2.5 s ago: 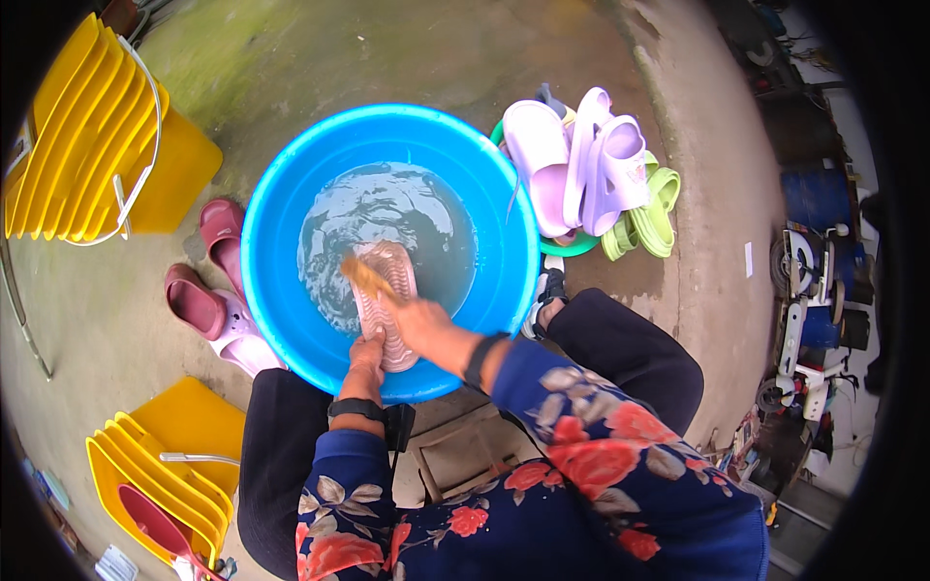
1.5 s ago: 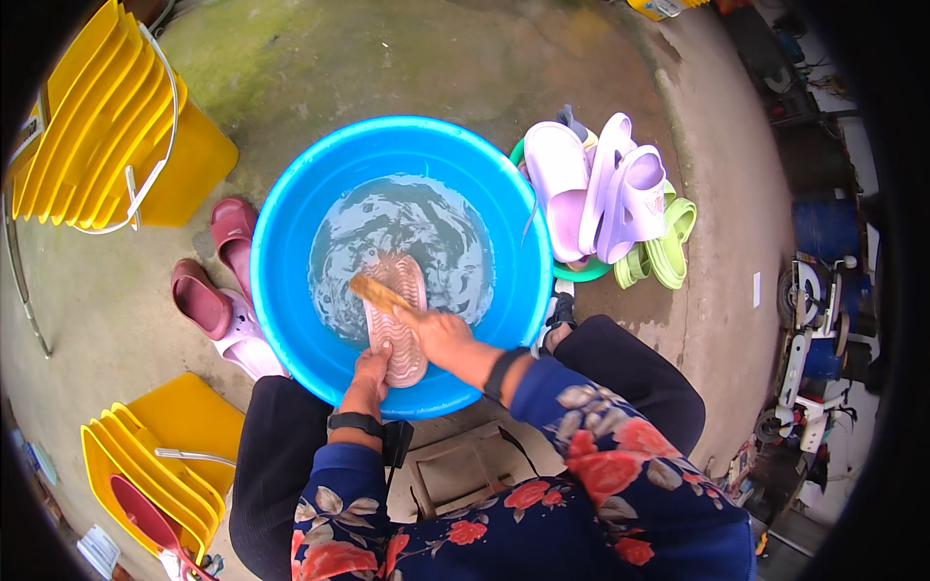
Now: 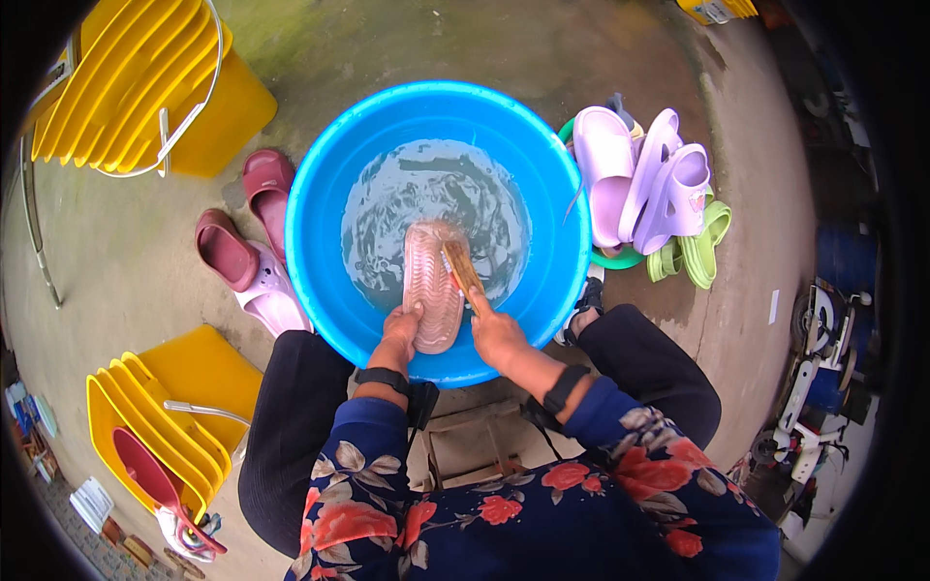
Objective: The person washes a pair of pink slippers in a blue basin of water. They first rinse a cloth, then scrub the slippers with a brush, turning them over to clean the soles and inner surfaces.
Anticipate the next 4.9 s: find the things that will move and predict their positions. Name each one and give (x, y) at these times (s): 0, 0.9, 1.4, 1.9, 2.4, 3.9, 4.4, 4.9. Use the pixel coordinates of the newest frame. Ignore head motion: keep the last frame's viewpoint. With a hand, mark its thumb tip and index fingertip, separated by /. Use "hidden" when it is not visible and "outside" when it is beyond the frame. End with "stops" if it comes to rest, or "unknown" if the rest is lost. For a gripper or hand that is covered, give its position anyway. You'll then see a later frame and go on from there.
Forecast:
pink slide slipper: (433, 286) (436, 286) (431, 274) (428, 269) (440, 250) (411, 228) (414, 233) (434, 222)
wooden scrub brush: (466, 279) (451, 285) (429, 285) (420, 279) (441, 293) (447, 243) (466, 190) (487, 228)
left hand: (422, 302)/(422, 301) (421, 300)/(424, 298) (410, 296)/(413, 286) (411, 302)/(409, 280) (404, 287)/(420, 283) (429, 272)/(428, 272) (430, 282)/(425, 277) (443, 294)/(429, 279)
right hand: (474, 304)/(475, 274) (460, 316)/(457, 284) (451, 324)/(439, 293) (450, 315)/(432, 289) (468, 340)/(452, 308) (463, 286)/(456, 256) (471, 215)/(469, 194) (483, 255)/(501, 233)

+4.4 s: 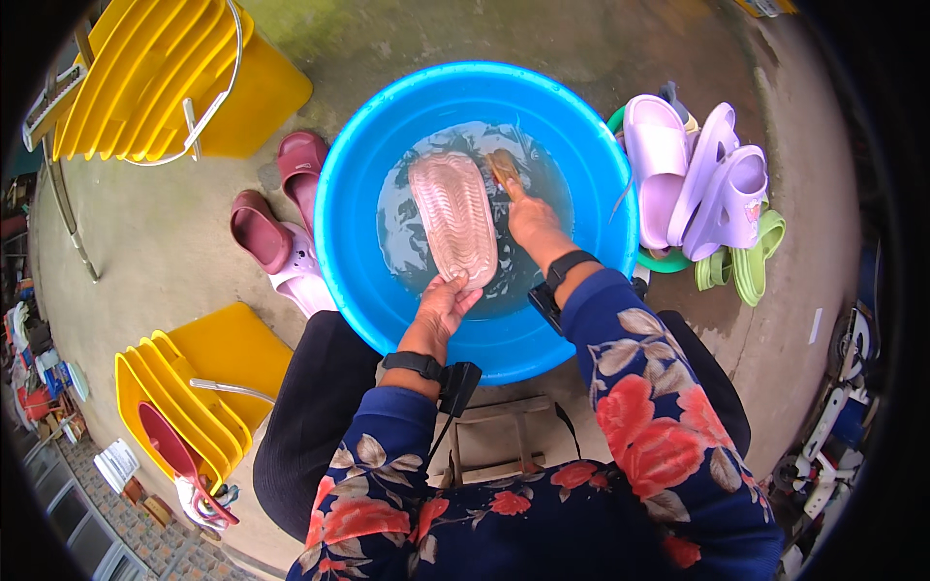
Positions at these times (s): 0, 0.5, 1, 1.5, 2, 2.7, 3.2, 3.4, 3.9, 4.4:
pink slide slipper: (453, 221) (470, 212) (539, 202) (525, 234) (503, 235) (531, 257) (525, 253) (539, 260) (513, 249) (530, 262)
wooden scrub brush: (509, 177) (527, 221) (596, 199) (597, 248) (592, 281) (591, 240) (623, 231) (647, 231) (560, 285) (574, 254)
left hand: (467, 272)/(463, 266) (477, 288)/(464, 271) (536, 341)/(519, 309) (532, 236)/(525, 200) (557, 242)/(548, 217) (546, 237)/(542, 220) (573, 251)/(560, 213) (602, 268)/(589, 227) (515, 223)/(528, 200) (516, 231)/(540, 215)
right hand: (513, 204)/(513, 181) (521, 251)/(543, 227) (527, 267)/(601, 199) (562, 303)/(602, 250) (584, 346)/(610, 303) (587, 316)/(611, 274) (616, 295)/(638, 254) (635, 278)/(661, 240) (573, 328)/(590, 276) (583, 311)/(595, 257)

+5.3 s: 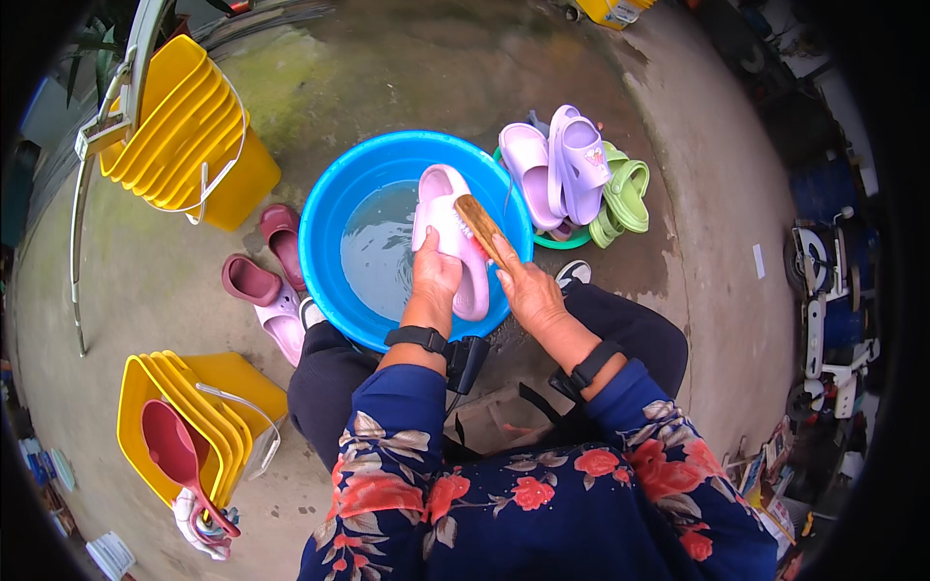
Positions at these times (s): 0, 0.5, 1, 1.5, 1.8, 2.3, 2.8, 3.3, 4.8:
pink slide slipper: (450, 240) (465, 244) (445, 237) (446, 243) (452, 240) (452, 230) (435, 245) (425, 236) (442, 248)
wooden scrub brush: (484, 234) (495, 187) (509, 208) (496, 196) (508, 189) (511, 177) (461, 208) (518, 193) (459, 250)
left hand: (426, 225)/(439, 215) (472, 242)/(463, 217) (427, 223)/(428, 217) (440, 234)/(434, 221) (455, 237)/(442, 218) (436, 226)/(436, 214) (389, 239)/(408, 220) (424, 232)/(413, 222) (421, 235)/(443, 221)
right hand: (504, 279)/(501, 238) (502, 210)/(498, 181) (534, 243)/(531, 209) (521, 223)/(515, 195) (520, 206)/(516, 187) (513, 234)/(526, 177) (480, 290)/(481, 207) (520, 237)/(538, 195) (477, 287)/(465, 248)

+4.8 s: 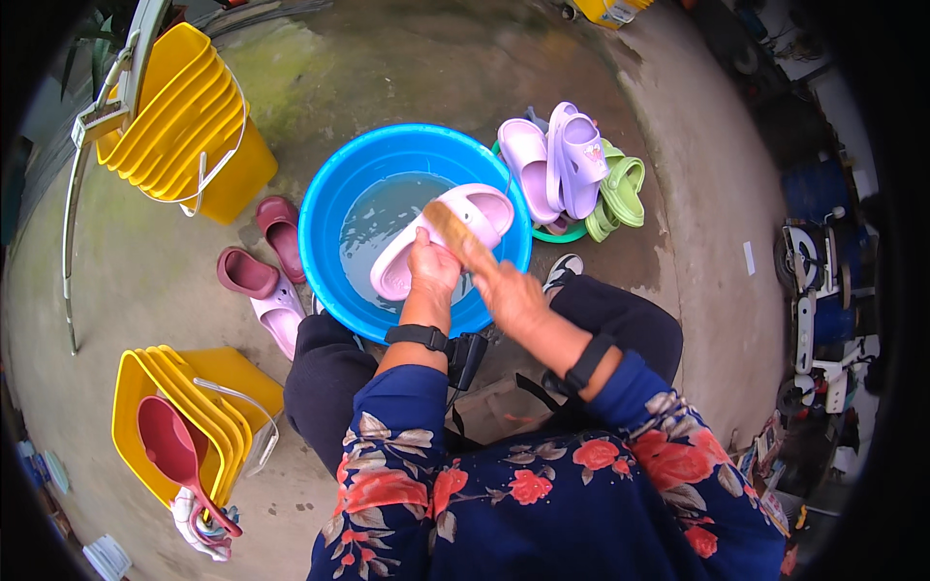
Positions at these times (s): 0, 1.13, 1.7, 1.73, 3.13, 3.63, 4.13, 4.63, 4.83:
pink slide slipper: (443, 240) (446, 237) (442, 244) (439, 248) (470, 249) (467, 234) (431, 216) (437, 217) (444, 215)
wooden scrub brush: (462, 241) (453, 244) (460, 208) (466, 207) (468, 162) (463, 133) (435, 193) stops
left hand: (423, 227)/(444, 213) (413, 226)/(441, 209) (420, 224)/(448, 206) (419, 224)/(446, 206) (416, 218)/(449, 202) (459, 198)/(467, 185) (376, 191)/(407, 173) (396, 190)/(418, 179) (398, 189)/(421, 179)
right hand: (479, 278)/(468, 239) (473, 272)/(465, 241) (477, 251)/(478, 216) (479, 251)/(480, 216) (495, 214)/(502, 154) (483, 190)/(483, 123) (463, 237)/(459, 193) stops

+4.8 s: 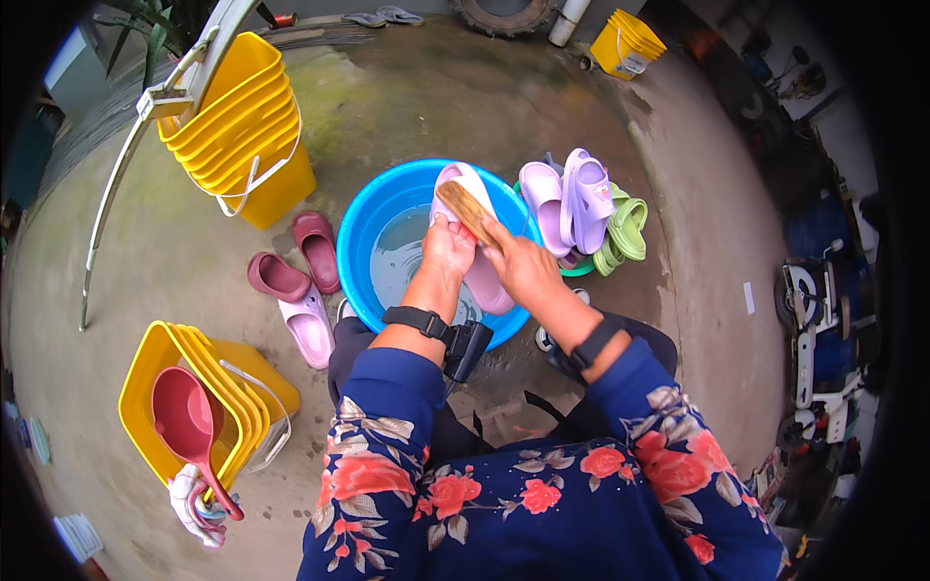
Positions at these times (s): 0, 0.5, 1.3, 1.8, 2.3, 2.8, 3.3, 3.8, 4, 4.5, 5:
pink slide slipper: (472, 238) (472, 241) (463, 204) (477, 186) (457, 187) (458, 197) (462, 194) (456, 189) (456, 195) (458, 193) (464, 204)
wooden scrub brush: (472, 216) (478, 201) (523, 214) (550, 206) (526, 198) (517, 213) (506, 215) (480, 247) (485, 235) (483, 252) (526, 214)
left hand: (435, 212)/(455, 206) (435, 210)/(453, 201) (414, 199)/(439, 185) (459, 191)/(458, 202) (441, 199)/(447, 198) (433, 201)/(438, 204) (440, 196)/(443, 194) (422, 206)/(434, 204) (422, 205)/(434, 203) (424, 207)/(435, 204) (426, 210)/(445, 210)
right hand: (493, 255)/(491, 220) (490, 248)/(490, 215) (507, 265)/(544, 215) (522, 229)/(555, 201) (518, 233)/(531, 211) (523, 244)/(536, 214) (514, 261)/(512, 226) (498, 278)/(493, 242) (498, 274)/(496, 233) (507, 288)/(500, 253) (532, 233)/(537, 201)

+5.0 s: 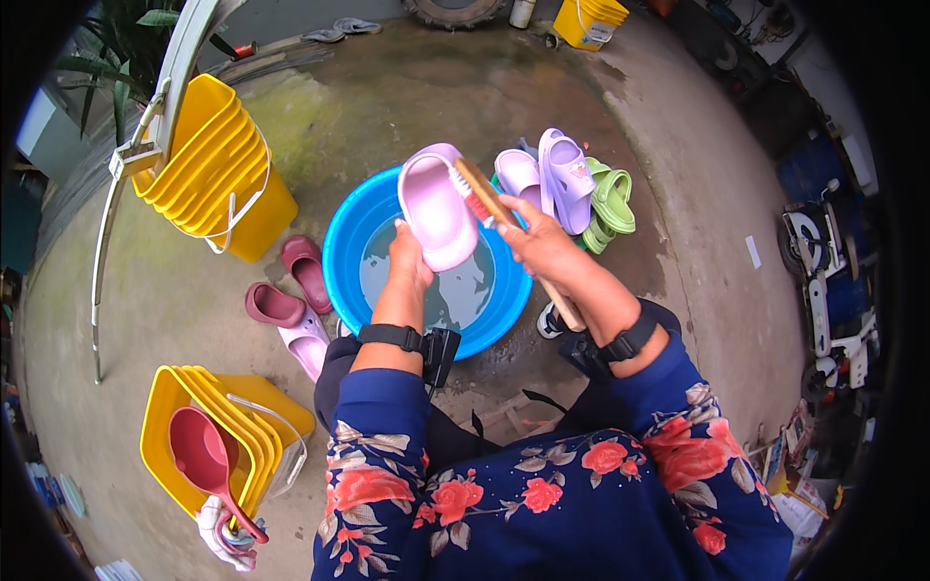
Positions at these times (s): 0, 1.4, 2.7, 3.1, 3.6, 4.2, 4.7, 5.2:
pink slide slipper: (437, 206) (453, 221) (420, 256) (430, 295) (409, 291) (422, 284) (409, 283) (394, 286)
wooden scrub brush: (494, 208) (475, 243) (497, 241) (481, 271) (462, 268) (441, 296) (439, 302) (447, 277)
left hand: (400, 219)/(420, 216) (455, 246)/(439, 223) (415, 264)/(409, 262) (433, 303)/(421, 301) (416, 305)/(408, 308) (416, 291)/(417, 296) (400, 292)/(404, 297) (396, 301)/(388, 304)
right hand: (502, 227)/(504, 192) (468, 226)/(472, 210) (499, 272)/(502, 236) (490, 292)/(489, 267) (474, 287)/(470, 270) (459, 310)/(453, 295) (459, 314)/(448, 299) (472, 294)/(463, 279)

